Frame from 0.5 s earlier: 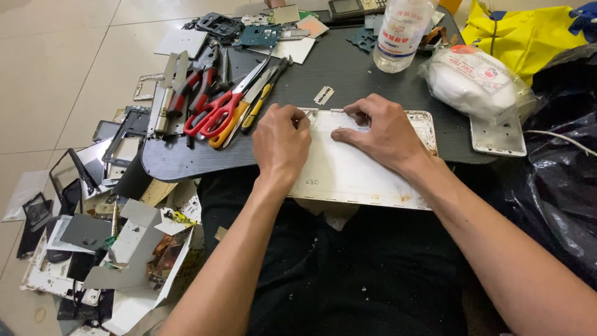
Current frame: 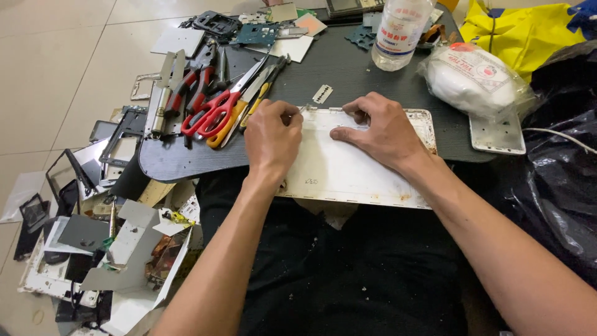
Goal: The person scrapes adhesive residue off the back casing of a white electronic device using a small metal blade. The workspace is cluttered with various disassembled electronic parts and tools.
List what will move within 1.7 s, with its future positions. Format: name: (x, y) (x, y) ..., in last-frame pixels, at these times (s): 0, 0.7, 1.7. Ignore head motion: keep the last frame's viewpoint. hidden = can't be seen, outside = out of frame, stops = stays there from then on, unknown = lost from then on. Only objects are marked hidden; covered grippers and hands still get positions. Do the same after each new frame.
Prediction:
small metal scraping blade: (290, 119) hidden (309, 120)

